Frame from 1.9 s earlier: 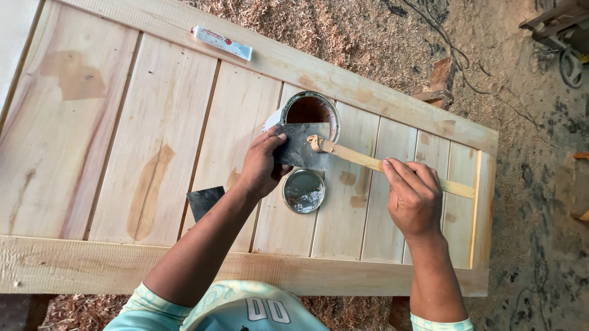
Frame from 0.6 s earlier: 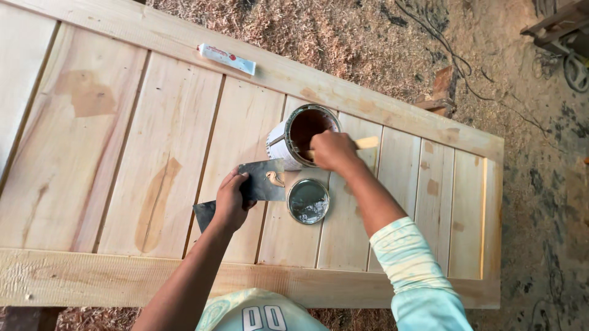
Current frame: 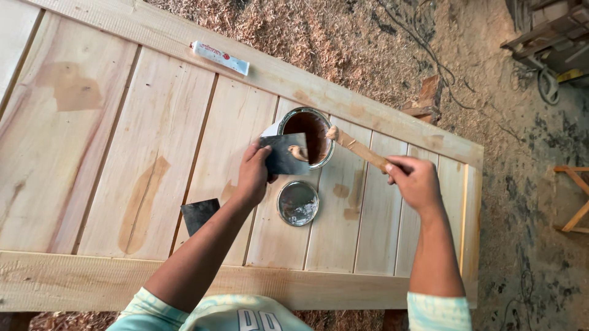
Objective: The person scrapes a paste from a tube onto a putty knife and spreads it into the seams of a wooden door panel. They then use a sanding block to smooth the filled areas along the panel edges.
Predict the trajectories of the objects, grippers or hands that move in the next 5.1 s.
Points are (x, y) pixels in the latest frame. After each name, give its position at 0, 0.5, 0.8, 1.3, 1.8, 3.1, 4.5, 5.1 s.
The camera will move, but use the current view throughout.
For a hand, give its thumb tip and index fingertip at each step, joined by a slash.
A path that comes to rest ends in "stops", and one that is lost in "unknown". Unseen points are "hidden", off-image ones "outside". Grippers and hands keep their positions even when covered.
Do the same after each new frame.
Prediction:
metal scraper plate with putty blob: (284, 154) (308, 158) (303, 162) (296, 165) (299, 167) (264, 170) (107, 276) (131, 282)
flat wooden stirring stick: (368, 155) (375, 190) (385, 188) (360, 196) (345, 201) (325, 212) (287, 151) (280, 150)
round metal can lid: (298, 203) (298, 203) (298, 203) (298, 203) (298, 203) (298, 203) (313, 147) (313, 135)
left hand: (267, 147)/(272, 141) (288, 149)/(291, 144) (285, 150)/(288, 148) (277, 154)/(279, 144) (279, 153)/(284, 145) (241, 163)/(254, 157) (89, 271)/(80, 270) (188, 138)/(179, 129)
right hand: (387, 167)/(383, 160) (379, 197)/(371, 180) (391, 198)/(378, 180) (373, 202)/(366, 190) (356, 213)/(350, 207) (320, 202)/(320, 214) (291, 159)/(290, 145) (282, 155)/(288, 154)

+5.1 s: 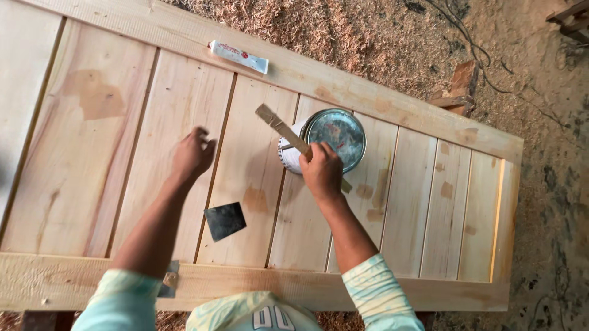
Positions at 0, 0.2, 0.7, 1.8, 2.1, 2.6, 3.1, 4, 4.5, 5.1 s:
dark metal scraper plate: (225, 221) (225, 221) (225, 221) (207, 212) (252, 216) (350, 308) (332, 312) (333, 298) (341, 295) (329, 294)
flat wooden stirring stick: (303, 148) (302, 152) (307, 150) (304, 119) (304, 119) hidden hidden hidden hidden hidden
white tube with red print: (239, 57) (239, 57) (258, 41) (231, 287) (270, 292) (407, 298) (424, 293) (443, 307) (442, 303) (441, 301)
left hand: (215, 141)/(206, 133) (247, 103)/(236, 90) (255, 66)/(242, 51) (189, 300)/(175, 270) (212, 303)/(209, 273) (316, 275)/(328, 261) (329, 261)/(344, 263) (357, 250)/(361, 242) stops
right hand: (305, 153)/(311, 152) (307, 152)/(312, 150) (308, 149)/(315, 153) (211, 221)/(213, 186) (250, 223)/(261, 189) (330, 319)/(345, 312) (332, 316)/(331, 309) (325, 294)/(323, 293) (331, 293)/(330, 291) (323, 287)/(322, 284)

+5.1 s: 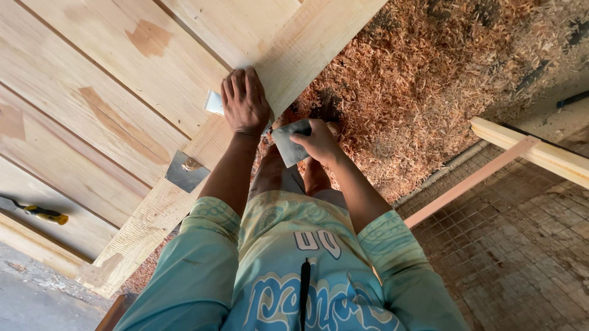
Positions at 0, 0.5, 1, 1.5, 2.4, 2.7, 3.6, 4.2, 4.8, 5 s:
dark metal scraper plate: (293, 143) (286, 154) (294, 152) (299, 146) (300, 136) (301, 137) (317, 148) (375, 151) (297, 155) (236, 174)
white tube with red print: (237, 111) (234, 108) (233, 109) (240, 106) (239, 109) (240, 110) (235, 116) (59, 95) outside outside
left hand: (256, 81)/(249, 65) (251, 75)/(247, 58) (244, 69)/(238, 56) (255, 72)/(244, 61) (255, 75)/(250, 66) (255, 78)/(249, 70) (236, 79)/(236, 72) (123, 78)/(106, 52) (122, 204)/(96, 194) (189, 256)/(165, 243)
right hand: (291, 136)/(293, 131) (290, 144)/(284, 138) (293, 148)/(295, 147) (298, 140)/(300, 137) (301, 131)/(302, 127) (301, 131)/(302, 128) (318, 144)/(319, 139) (379, 146)/(380, 134) (296, 153)/(296, 133) (227, 170)/(227, 156)

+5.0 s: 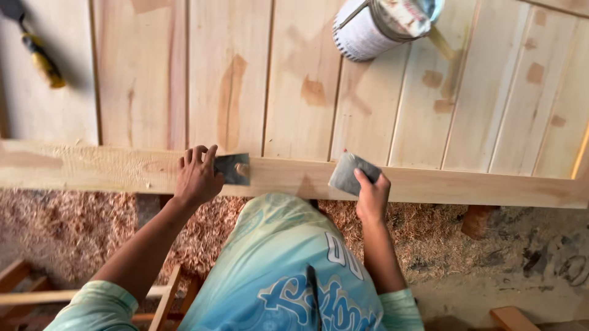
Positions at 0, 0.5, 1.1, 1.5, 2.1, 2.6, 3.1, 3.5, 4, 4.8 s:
metal scraper plate with putty blob: (230, 169) (212, 176) (219, 181) (212, 154) (305, 163) (306, 154) (311, 156) stops
dark metal scraper plate: (353, 175) (183, 203) (277, 127) (359, 176) (328, 172) (334, 163) (323, 173) (331, 162) stops
left hand: (217, 175)/(213, 147) (205, 192)/(193, 162) (207, 188)/(205, 157) (208, 162)/(204, 147) (290, 162)/(289, 148) (291, 155)/(291, 137) (296, 154)/(296, 142) stops
right hand: (356, 168)/(359, 162) (194, 215)/(222, 182) (304, 138)/(298, 138) (358, 173)/(360, 168) (343, 184)/(325, 178) (354, 182)/(332, 170) (345, 179)/(318, 172) (347, 174)/(326, 169) (351, 178)/(323, 173) (352, 166)/(322, 162)

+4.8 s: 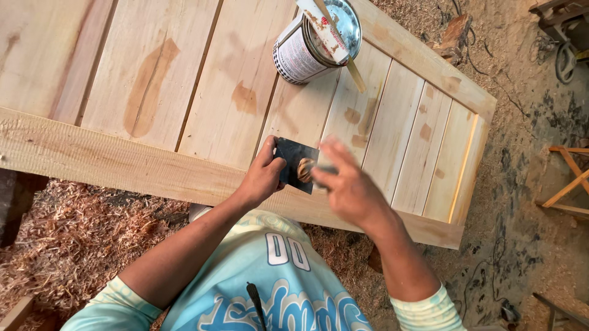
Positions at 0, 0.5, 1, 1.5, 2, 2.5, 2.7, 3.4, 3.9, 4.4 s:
metal scraper plate with putty blob: (294, 165) (295, 164) (292, 162) (293, 164) (291, 163) (292, 160) (289, 160) (286, 156) (293, 154) (285, 155)
dark metal scraper plate: (324, 175) (314, 174) (323, 182) (320, 180) (318, 178) (325, 170) (321, 181) (319, 180) (347, 190) (338, 186)
left hand: (282, 162)/(284, 149) (282, 162)/(285, 148) (281, 160)/(283, 146) (281, 161)/(283, 143) (280, 159)/(282, 142) (281, 159)/(283, 142) (277, 153)/(278, 140) (271, 151)/(268, 147) (273, 148)/(278, 135) (266, 145)/(275, 135)
right hand: (339, 180)/(314, 171) (333, 189)/(310, 179) (341, 193)/(312, 186) (329, 186)/(309, 180) (326, 184)/(307, 178) (337, 182)/(316, 167) (328, 189)/(313, 179) (330, 193)/(314, 174) (354, 187)/(346, 174) (345, 184)/(342, 174)

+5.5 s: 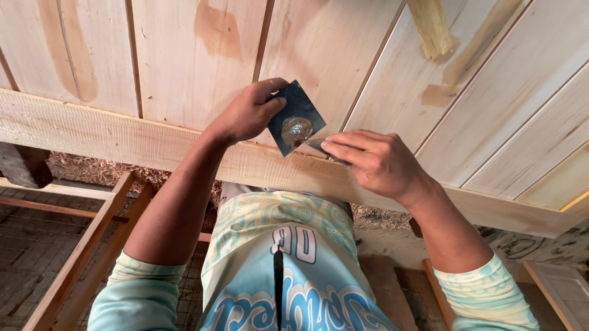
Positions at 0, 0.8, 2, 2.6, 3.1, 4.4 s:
metal scraper plate with putty blob: (294, 118) (285, 92) (255, 135) (249, 139) (273, 142) (224, 122)
dark metal scraper plate: (324, 149) (324, 145) (319, 130) (308, 125) (317, 145) (283, 106)
left hand: (280, 102)/(288, 95) (265, 74)/(276, 62) (238, 123)/(246, 114) (232, 129)/(239, 119) (252, 131)/(255, 122) (206, 119)/(209, 106)
right hand: (350, 152)/(324, 144) (342, 148)/(327, 142) (335, 127)/(324, 123) (326, 129)/(312, 126) (327, 152)/(313, 134) (298, 108)/(286, 100)

